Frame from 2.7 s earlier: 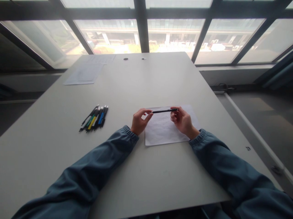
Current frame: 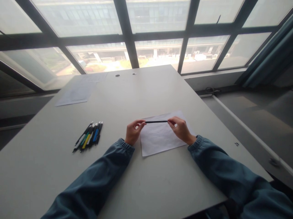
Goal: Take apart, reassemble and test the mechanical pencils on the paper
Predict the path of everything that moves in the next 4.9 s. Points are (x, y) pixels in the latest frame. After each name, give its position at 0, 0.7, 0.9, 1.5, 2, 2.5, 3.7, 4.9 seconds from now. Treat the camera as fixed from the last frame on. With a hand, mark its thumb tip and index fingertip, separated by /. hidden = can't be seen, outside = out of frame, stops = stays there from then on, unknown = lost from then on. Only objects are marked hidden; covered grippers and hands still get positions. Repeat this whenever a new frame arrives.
black mechanical pencil with silver tip: (157, 122) (163, 114) (178, 96) stops
black mechanical pencil with clip: (99, 133) (99, 133) (99, 133) (99, 133) (99, 133) (99, 133) hidden (127, 129)
left hand: (145, 123)/(145, 122) (144, 121)/(144, 116) (146, 123)/(147, 119) (147, 125)/(148, 125) (148, 126)/(150, 126) (148, 126)/(150, 126) (111, 123)/(110, 122) (131, 124)/(129, 122)
right hand: (168, 122)/(166, 123) (174, 116)/(174, 118) (185, 102)/(185, 103) (185, 100)/(185, 101) (184, 101)/(184, 102) (184, 101)/(184, 102) (171, 121)/(171, 124) (168, 122)/(168, 125)

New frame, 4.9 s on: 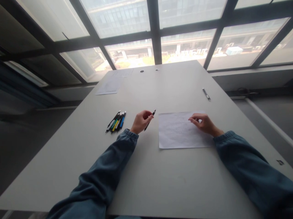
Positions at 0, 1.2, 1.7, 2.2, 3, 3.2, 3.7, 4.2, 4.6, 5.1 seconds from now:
black mechanical pencil with clip: (150, 120) (178, 117) stops
left hand: (153, 116)/(152, 114) (166, 119)/(165, 116) stops

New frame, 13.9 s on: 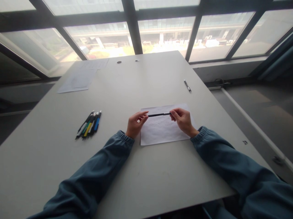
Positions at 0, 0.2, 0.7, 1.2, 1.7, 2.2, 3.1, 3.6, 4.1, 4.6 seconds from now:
left hand: (149, 117)/(148, 114) (150, 119)/(149, 114) (149, 117)/(148, 117) (149, 119)/(149, 122) (150, 120)/(151, 119) (149, 120)/(150, 120) (150, 119)/(149, 118) (149, 119)/(149, 120) (148, 119)/(151, 121) (151, 120)/(150, 119)
right hand: (171, 111)/(170, 113) (172, 110)/(171, 114) (171, 111)/(171, 114) (172, 110)/(171, 116) (172, 110)/(173, 117) (170, 112)/(171, 119) (171, 112)/(171, 117) (170, 113)/(169, 115) stops

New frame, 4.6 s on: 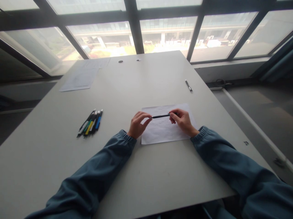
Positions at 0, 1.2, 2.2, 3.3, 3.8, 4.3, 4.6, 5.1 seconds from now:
black mechanical pencil with clip: (163, 116) (163, 117) (164, 116) (173, 112) stops
thin inner lead tube of pencil: hidden hidden hidden (158, 117) (161, 120) (160, 120) (166, 116) (165, 117)
right hand: (170, 113)/(170, 114) (168, 118)/(166, 116) (168, 117)/(169, 116) (175, 112)/(175, 111) (174, 113)/(174, 111) (165, 121)/(164, 122) (170, 116)/(168, 117) (170, 119)/(168, 118)

